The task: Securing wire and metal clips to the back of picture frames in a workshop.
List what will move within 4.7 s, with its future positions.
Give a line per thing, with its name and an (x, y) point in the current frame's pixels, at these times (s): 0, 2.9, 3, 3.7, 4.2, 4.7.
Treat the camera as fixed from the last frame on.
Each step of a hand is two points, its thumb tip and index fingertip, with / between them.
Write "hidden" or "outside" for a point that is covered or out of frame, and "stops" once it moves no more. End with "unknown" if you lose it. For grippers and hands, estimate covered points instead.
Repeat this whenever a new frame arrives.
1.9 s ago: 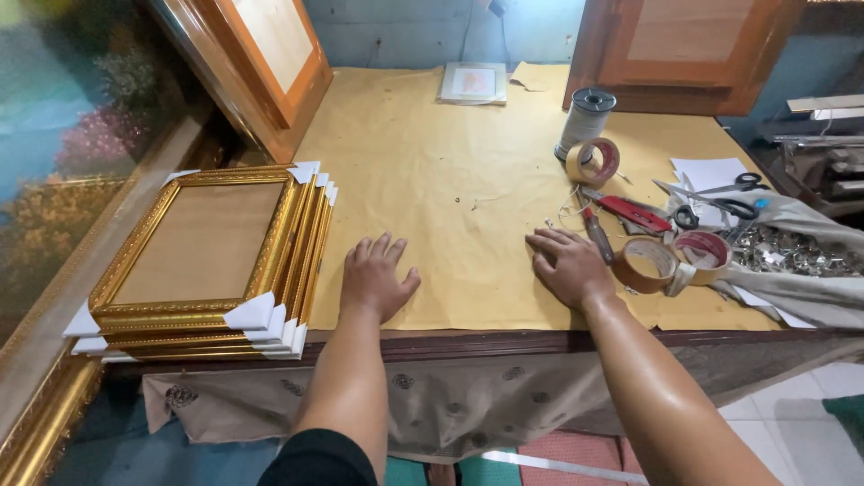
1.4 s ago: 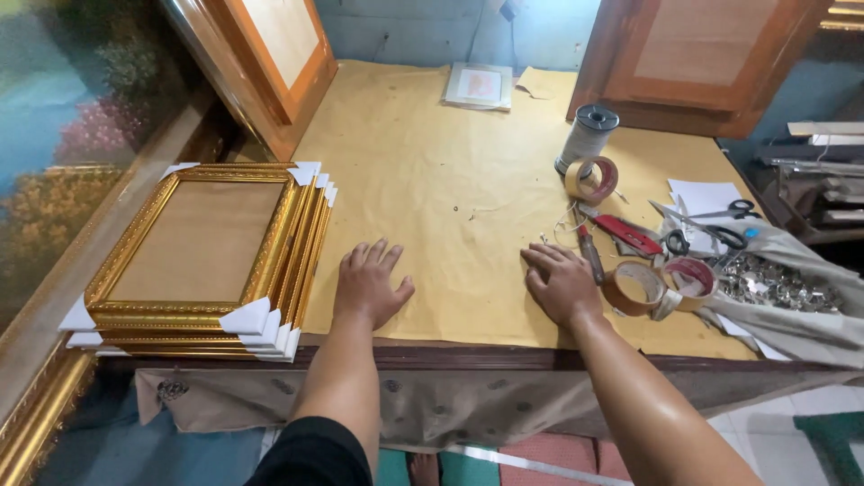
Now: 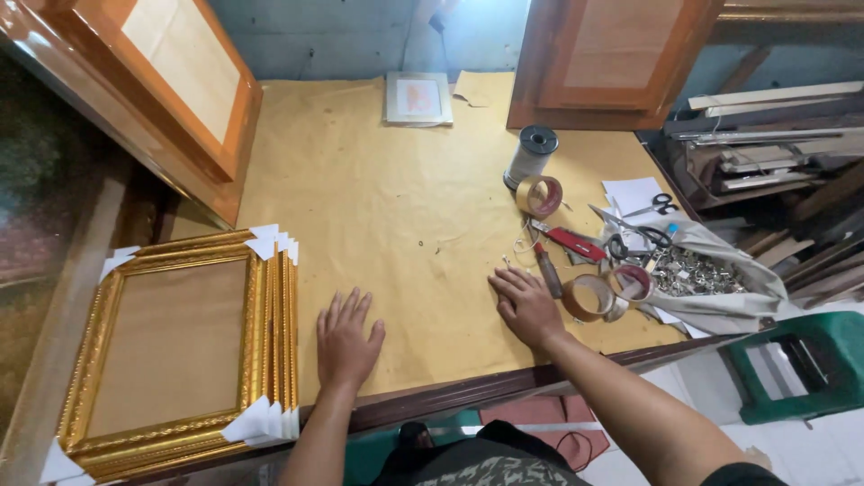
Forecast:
silver picture frames with brown taped backs: (618, 45) (644, 50) (649, 49) (678, 66) (686, 115) (692, 81)
right hand: (500, 300)/(488, 279) outside outside outside/(774, 32) (806, 66)/(772, 71) (845, 62)/(810, 58)

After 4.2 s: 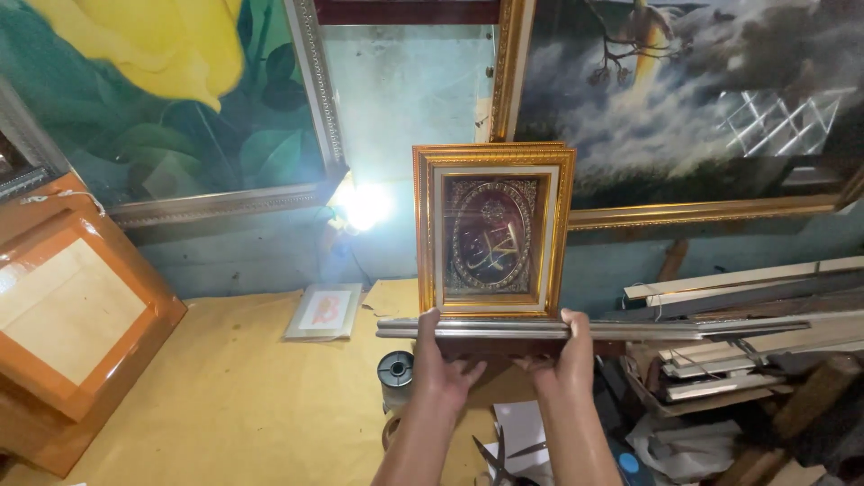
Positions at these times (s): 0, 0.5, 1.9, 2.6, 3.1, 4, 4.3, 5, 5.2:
silver picture frames with brown taped backs: (520, 335) (494, 308) (143, 355) (111, 448) (175, 448) (258, 427) (227, 446) (221, 464) (221, 464)
left hand: (436, 315)/(443, 320) (383, 433)/(385, 416) outside outside outside outside outside outside outside
right hand: (569, 316)/(553, 311) (549, 345)/(532, 326) (214, 280)/(212, 301) outside (300, 459)/(293, 475) (313, 481)/outside outside outside outside

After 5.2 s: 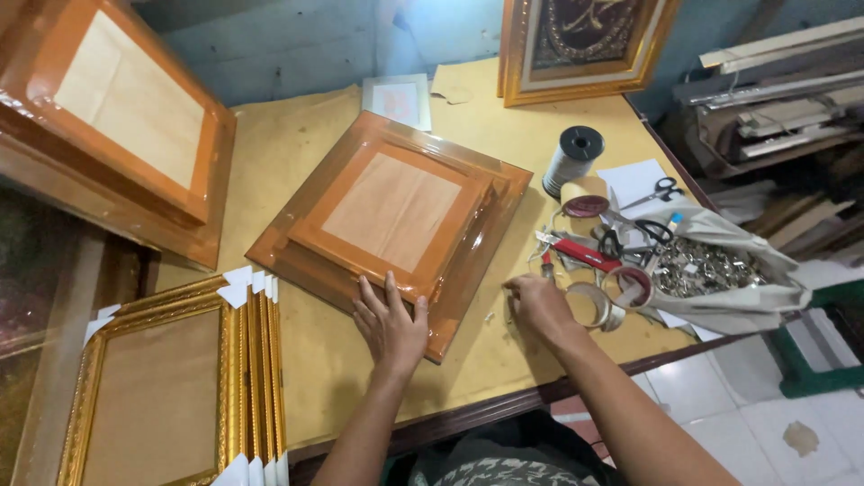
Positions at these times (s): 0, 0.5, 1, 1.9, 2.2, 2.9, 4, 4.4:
left hand: (422, 301)/(388, 274) (566, 319)/(555, 282) (748, 305)/(753, 280) (791, 305)/(791, 278) (804, 306)/(810, 290) (754, 290)/(766, 267) (759, 277)/(779, 256) (768, 255)/(780, 248)
right hand: (512, 297)/(504, 288) (663, 272)/(655, 263) (772, 304)/(755, 296) (821, 288)/(805, 282) (817, 272)/(815, 264) (794, 271)/(784, 249) (809, 259)/(793, 249) (804, 255)/(796, 256)

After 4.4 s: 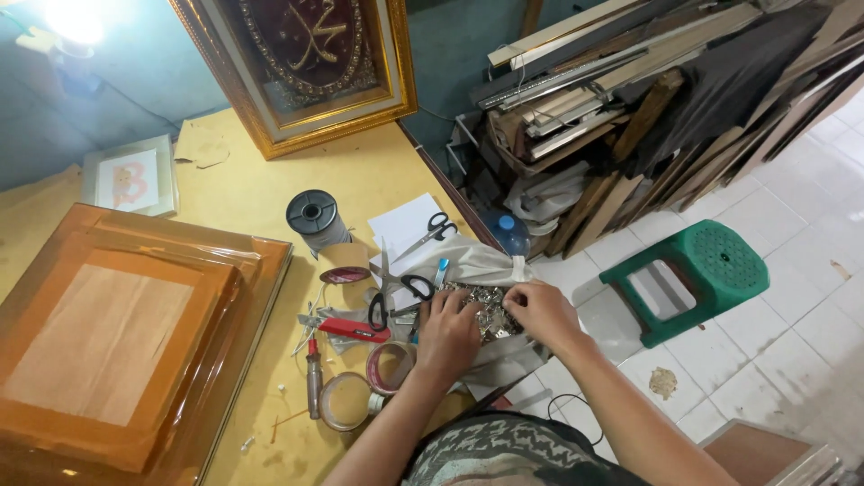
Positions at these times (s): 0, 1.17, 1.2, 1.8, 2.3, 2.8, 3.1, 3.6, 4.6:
handful of small metal clips: hidden (452, 304) (452, 305) (445, 308) (447, 308) (448, 308) (451, 307) (467, 312) (473, 314)
left hand: (469, 319)/(482, 307) (459, 308)/(466, 299) (459, 308)/(466, 300) (452, 310)/(459, 299) (452, 308)/(461, 299) (452, 307)/(462, 299) (455, 306)/(463, 297) (480, 313)/(481, 304) (486, 316)/(490, 307)
right hand: (509, 306)/(508, 305) (511, 302)/(496, 295) (509, 301)/(494, 294) (494, 303)/(490, 296) (492, 315)/(486, 309) (525, 303)/(518, 299) (490, 323)/(487, 318) (526, 336)/(526, 324) (509, 326)/(506, 316)

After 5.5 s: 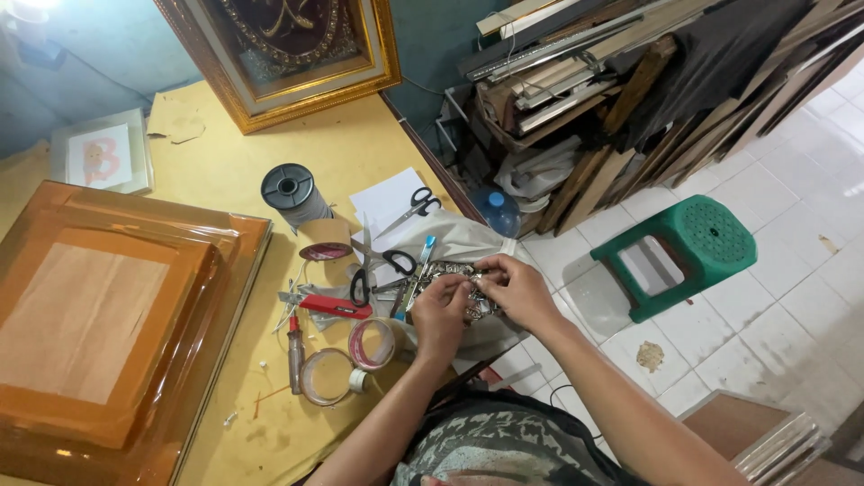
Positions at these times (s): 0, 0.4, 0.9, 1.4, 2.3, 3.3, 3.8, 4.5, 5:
handful of small metal clips: (466, 283) (452, 304) (451, 324) (441, 322) (438, 323) (445, 316) (441, 308) (453, 298) (426, 300)
left hand: (464, 286)/(466, 280) (464, 299)/(465, 295) (462, 325)/(456, 323) (452, 319)/(452, 319) (451, 321)/(452, 315) (454, 316)/(457, 310) (450, 306)/(454, 295) (459, 293)/(462, 291) (436, 294)/(442, 290)
right hand: (483, 286)/(479, 268) (490, 298)/(490, 293) (496, 308)/(494, 305) (497, 292)/(493, 282) (475, 307)/(476, 302) (487, 307)/(485, 304) (494, 290)/(499, 283) (495, 292)/(491, 280) (482, 311)/(479, 302)

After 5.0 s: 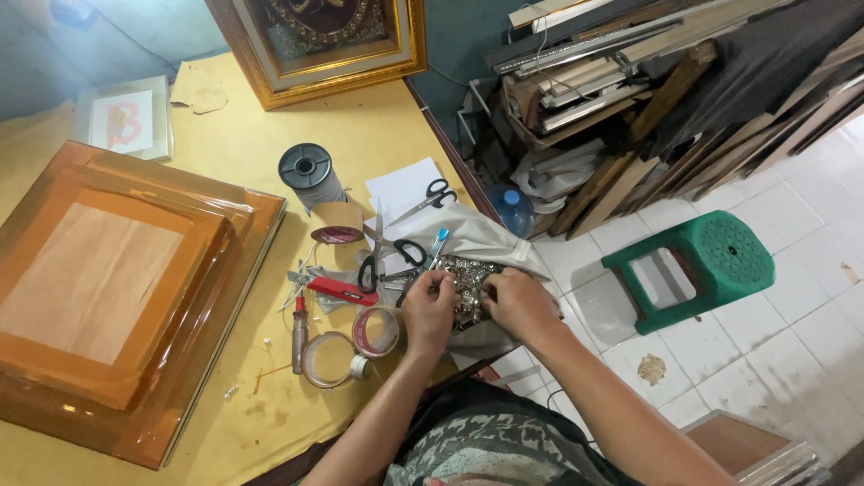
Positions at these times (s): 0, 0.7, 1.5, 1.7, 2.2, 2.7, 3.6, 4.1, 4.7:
handful of small metal clips: (436, 288) (469, 291) (455, 283) (445, 282) (453, 283) (459, 278) (471, 279) (449, 285) (450, 287)
left hand: (446, 283)/(453, 279) (484, 292)/(483, 284) (464, 284)/(467, 281) (456, 282)/(459, 279) (461, 280)/(462, 277) (468, 275)/(466, 274) (471, 276)/(473, 275) (459, 280)/(458, 279) (459, 282)/(459, 281)
right hand: (490, 303)/(488, 294) (506, 286)/(504, 275) (495, 293)/(495, 285) (497, 301)/(499, 297) (487, 280)/(491, 280) (488, 274)/(490, 267) (476, 287)/(478, 272) (512, 302)/(505, 300) (499, 313)/(486, 311)

